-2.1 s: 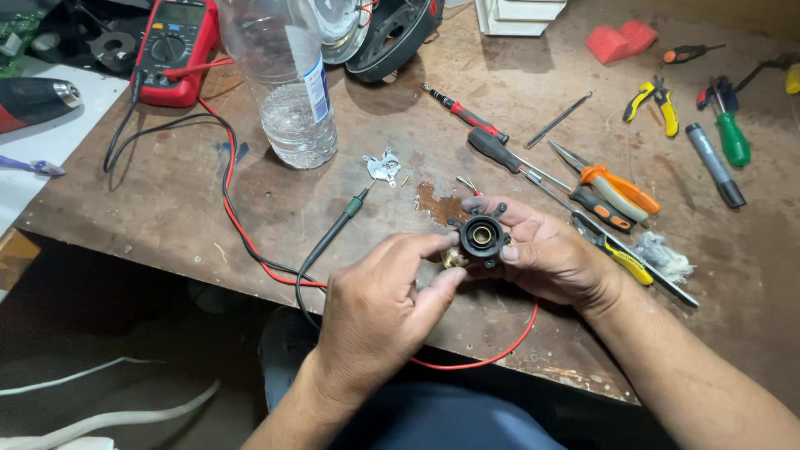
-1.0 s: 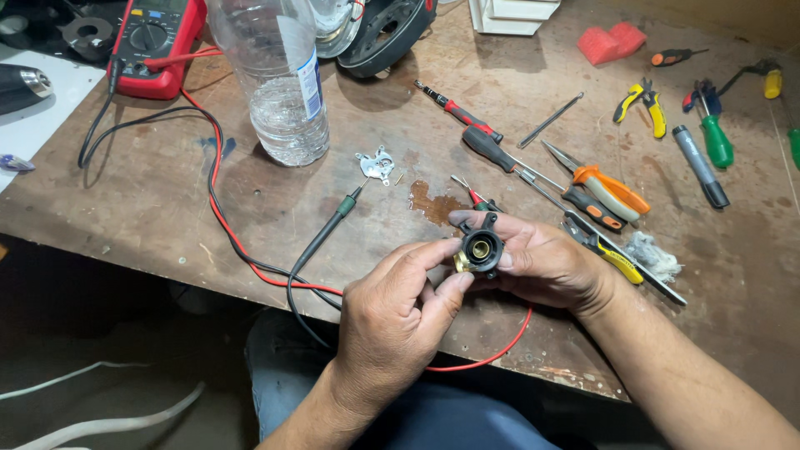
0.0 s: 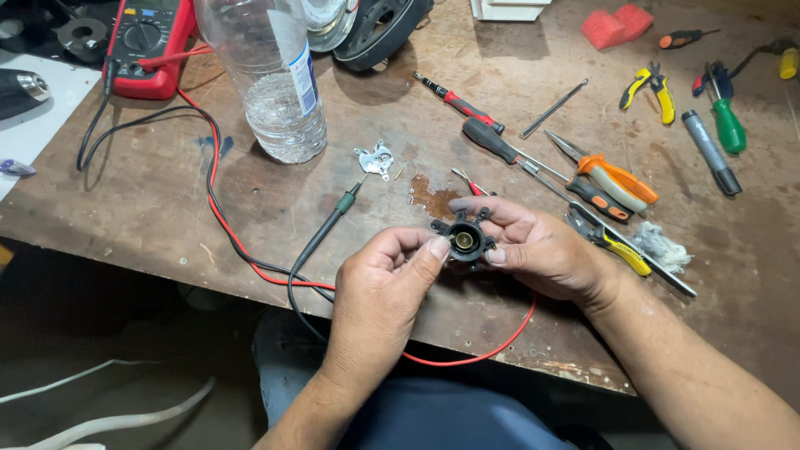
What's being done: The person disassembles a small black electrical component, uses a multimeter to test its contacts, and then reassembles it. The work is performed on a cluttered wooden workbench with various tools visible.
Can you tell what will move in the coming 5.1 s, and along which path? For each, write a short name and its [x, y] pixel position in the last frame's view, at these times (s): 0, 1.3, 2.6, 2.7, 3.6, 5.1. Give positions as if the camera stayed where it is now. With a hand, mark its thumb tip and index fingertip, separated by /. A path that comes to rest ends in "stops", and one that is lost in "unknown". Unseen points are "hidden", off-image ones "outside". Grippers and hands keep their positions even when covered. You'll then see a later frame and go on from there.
round black plastic connector: [465, 241] [461, 243] [468, 245] [467, 246] [464, 250] [457, 256]
left hand: [441, 245]/[443, 246] [445, 236]/[437, 250] [447, 243]/[435, 259] [451, 246]/[434, 259] [464, 262]/[443, 270] [469, 290]/[448, 219]
right hand: [491, 258]/[453, 207] [483, 258]/[448, 216] [482, 255]/[445, 219] [478, 257]/[442, 220] [480, 264]/[434, 230] [480, 260]/[438, 241]

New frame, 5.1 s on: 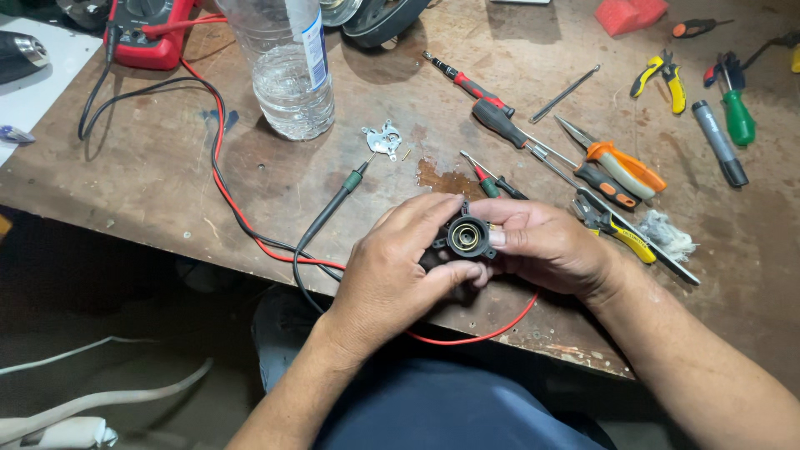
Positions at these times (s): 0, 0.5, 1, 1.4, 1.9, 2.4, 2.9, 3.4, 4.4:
round black plastic connector: [468, 238] [446, 241] [448, 245] [448, 246] [445, 243] [445, 242] [447, 243] [452, 243] [460, 240]
brass contact ring: [466, 238] [445, 241] [449, 246] [449, 246] [446, 243] [445, 242] [447, 242] [452, 244] [458, 238]
left hand: [479, 272]/[460, 200] [458, 265]/[443, 215] [447, 262]/[445, 224] [447, 269]/[445, 224] [450, 267]/[438, 219] [458, 269]/[439, 222] [455, 267]/[439, 226] [451, 270]/[442, 217] [448, 237]/[438, 225]
right hand: [491, 241]/[447, 224] [476, 232]/[469, 214] [460, 243]/[471, 246] [464, 241]/[480, 248] [465, 239]/[477, 244] [464, 249]/[458, 230] [456, 246]/[451, 228] [467, 274]/[453, 209] [461, 274]/[457, 216]

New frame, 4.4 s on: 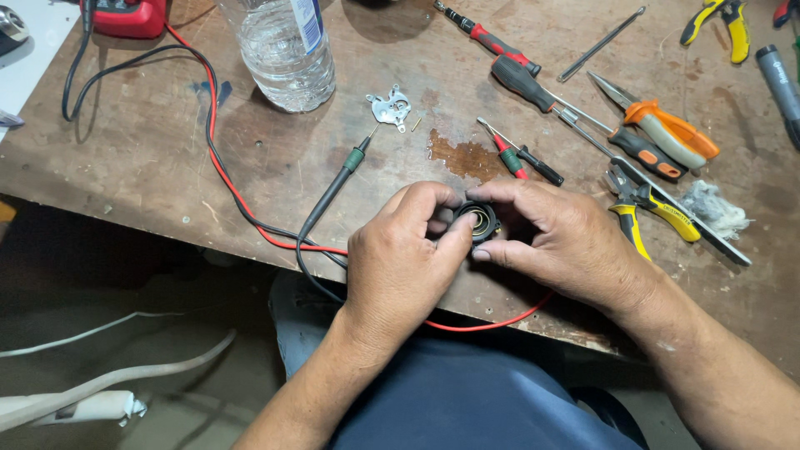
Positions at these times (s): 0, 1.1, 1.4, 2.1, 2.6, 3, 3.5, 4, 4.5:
brass contact ring: [478, 221] [461, 221] [467, 222] [465, 225] [465, 230] [463, 228] [453, 219] stops
left hand: [466, 220]/[455, 206] [464, 232]/[455, 227] [467, 243]/[467, 222] [467, 243]/[465, 232] [474, 246]/[465, 239] [476, 245]/[463, 240] [454, 237]/[450, 226] stops
right hand: [480, 258]/[476, 195] [484, 253]/[485, 195] [485, 247]/[489, 196] [484, 253]/[490, 200] [487, 250]/[495, 204] [485, 250]/[498, 207] [490, 252]/[501, 207] [489, 252]/[502, 209] [488, 251]/[516, 213]

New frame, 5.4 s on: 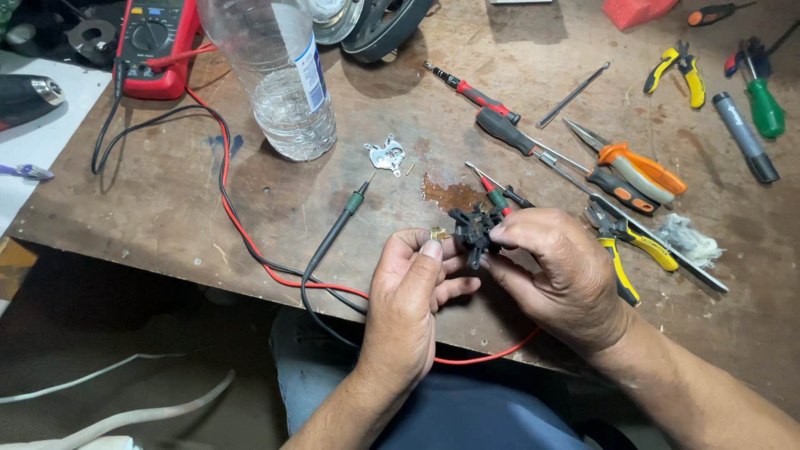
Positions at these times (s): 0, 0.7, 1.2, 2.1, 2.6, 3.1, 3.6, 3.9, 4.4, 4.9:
round black plastic connector: [475, 233] [474, 233] [475, 235] [504, 222] [509, 227] [509, 233] [488, 244] [479, 242] stops
brass contact ring: [439, 235] [439, 229] [440, 229] [498, 252] [493, 237] [494, 239] [485, 248] [479, 246] stops
left hand: [435, 245]/[439, 244] [433, 235]/[443, 233] [436, 237]/[443, 237] [490, 263]/[482, 253] [501, 257]/[490, 221] [487, 245]/[487, 228] [477, 244]/[473, 226] [472, 243]/[459, 233] [465, 249]/[459, 235] [472, 260]/[470, 234]
right hand: [485, 258]/[498, 235] [481, 264]/[505, 204] [478, 267]/[501, 202] [541, 216]/[489, 214] [536, 219]/[484, 223] [531, 225]/[484, 223] [521, 223]/[485, 230] [505, 243]/[469, 231] [493, 249]/[465, 220] [498, 234]/[469, 217]

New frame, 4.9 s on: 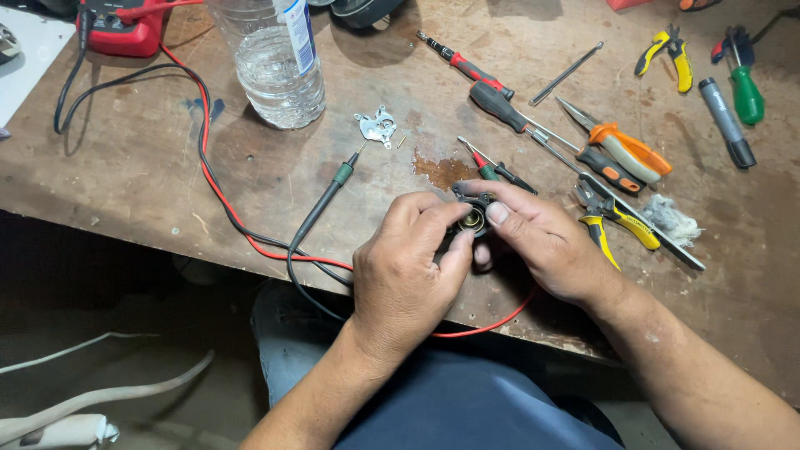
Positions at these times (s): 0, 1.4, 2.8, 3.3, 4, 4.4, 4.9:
brass contact ring: [472, 220] [460, 235] [469, 231] [468, 227] [466, 228] [460, 230] [458, 227]
left hand: [467, 234]/[466, 207] [471, 231]/[456, 217] [477, 247]/[465, 207] [478, 247]/[456, 207] [472, 244]/[463, 215] [465, 240]/[457, 216] [447, 229]/[443, 223]
right hand: [493, 209]/[462, 193] [486, 224]/[453, 198] [482, 231]/[460, 204] [489, 233]/[459, 192] [485, 230]/[455, 194] [482, 230]/[457, 188] [477, 223]/[456, 190]

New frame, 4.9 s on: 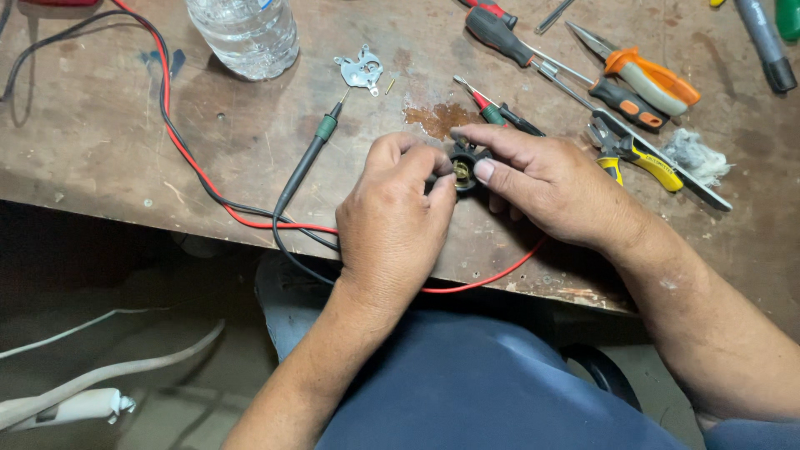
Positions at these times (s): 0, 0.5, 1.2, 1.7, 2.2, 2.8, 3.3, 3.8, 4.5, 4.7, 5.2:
round black plastic connector: [464, 170] [462, 148] [462, 148] [462, 148] [462, 148] [463, 151] [465, 145] [466, 148] [472, 139] [474, 141] [476, 146]
brass contact ring: [460, 177] [457, 173] [464, 170] [470, 167] [475, 165] [499, 144] [490, 148] [485, 150] [479, 147] stops
left hand: [447, 180]/[443, 174] [443, 171]/[443, 170] [451, 172]/[451, 165] [465, 176]/[463, 169] [465, 175]/[469, 155] [468, 200]/[464, 123] [469, 192]/[457, 125] [477, 194]/[453, 133] [483, 173]/[462, 128] [481, 176]/[463, 133] [484, 186]/[467, 133]
right hand: [481, 172]/[456, 137] [491, 149]/[486, 127] [473, 182]/[473, 175] [486, 167]/[490, 163] [476, 183]/[478, 141] [497, 164]/[503, 129] [490, 170]/[492, 136] [484, 171]/[493, 138] [478, 164]/[487, 138] [479, 162]/[490, 134] [480, 163]/[491, 127]

